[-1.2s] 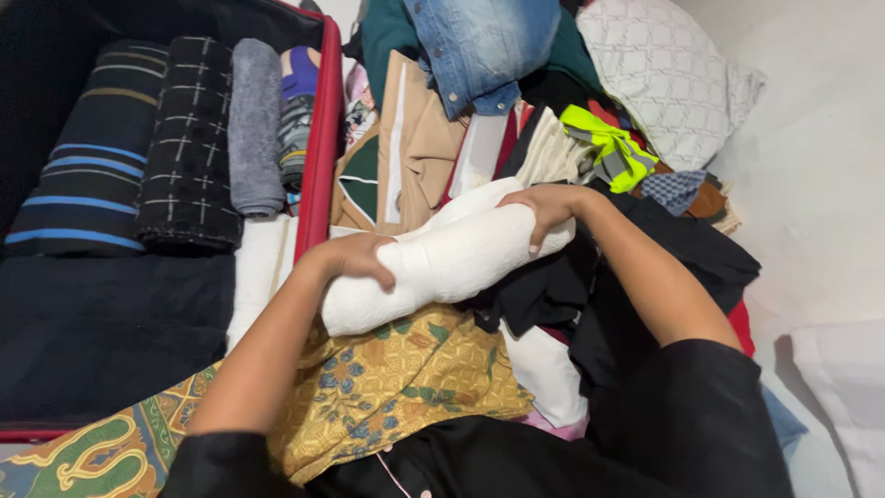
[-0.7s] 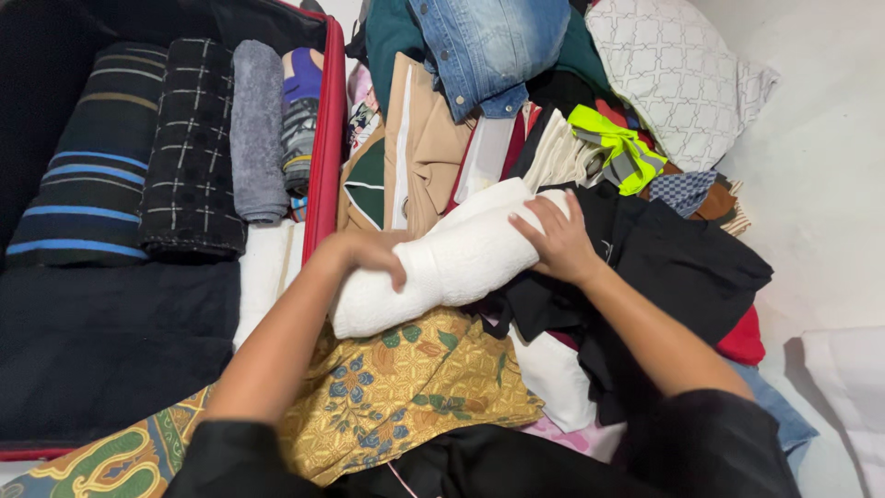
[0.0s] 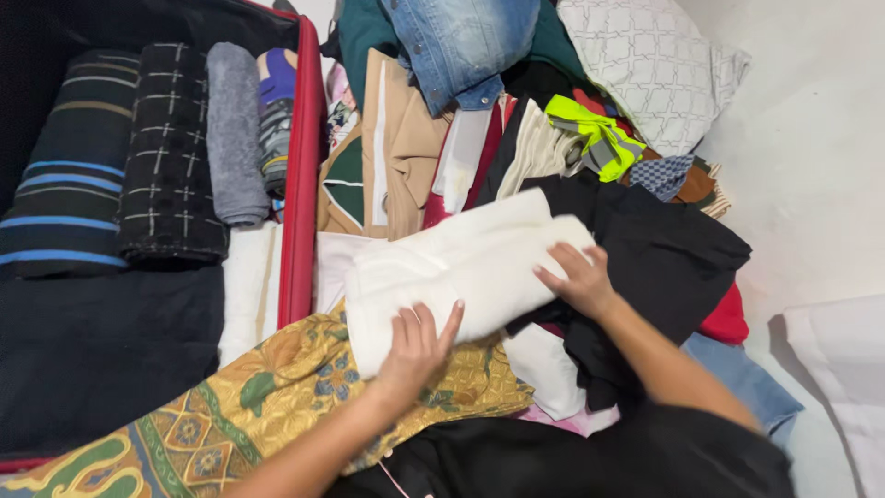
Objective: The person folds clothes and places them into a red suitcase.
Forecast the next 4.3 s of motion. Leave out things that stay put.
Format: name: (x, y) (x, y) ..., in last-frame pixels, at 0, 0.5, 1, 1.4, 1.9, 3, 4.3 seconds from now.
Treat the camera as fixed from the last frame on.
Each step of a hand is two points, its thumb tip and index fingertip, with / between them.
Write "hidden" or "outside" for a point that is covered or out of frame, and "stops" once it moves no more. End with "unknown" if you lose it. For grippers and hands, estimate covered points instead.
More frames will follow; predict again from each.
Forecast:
rolled white towel: (463, 277) (456, 245) (464, 245) (298, 186) (193, 280) (234, 302) (256, 311)
left hand: (428, 325)/(452, 290) (392, 286)/(420, 229) (391, 290)/(427, 229) (239, 295)/(256, 193) (181, 370)/(157, 296) (233, 375)/(217, 320) (237, 329)/(215, 340)
right hand: (548, 271)/(533, 268) (537, 230)/(557, 167) (544, 233)/(506, 220) (413, 150)/(351, 134) (261, 212)/(222, 219) (207, 294)/(216, 271) (214, 291)/(236, 266)

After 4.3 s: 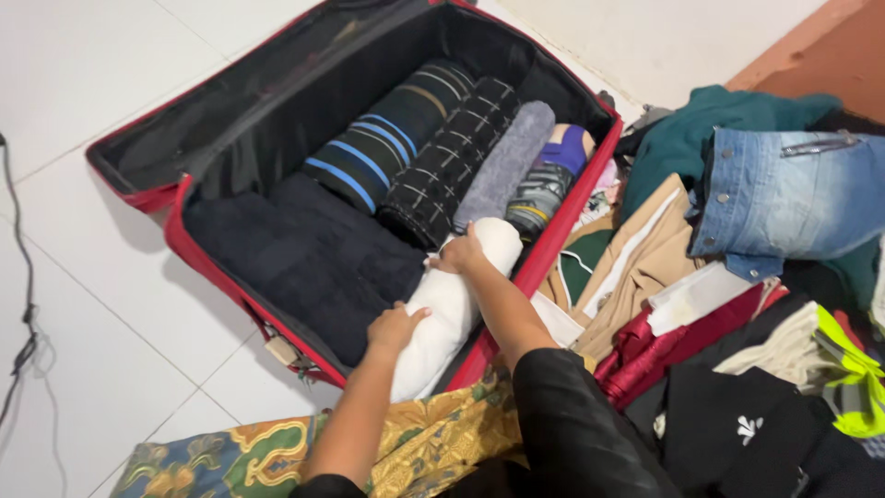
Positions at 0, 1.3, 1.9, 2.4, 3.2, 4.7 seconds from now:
left hand: (429, 308)/(403, 301) (422, 379)/(462, 308) (404, 370)/(438, 297) (410, 376)/(413, 296) (584, 487)/(588, 460) (581, 382)/(573, 366)
right hand: (426, 265)/(447, 254) (455, 249)/(469, 239) (434, 231)/(440, 232) (442, 237)/(452, 219) (514, 264)/(514, 240) (544, 259)/(542, 246)

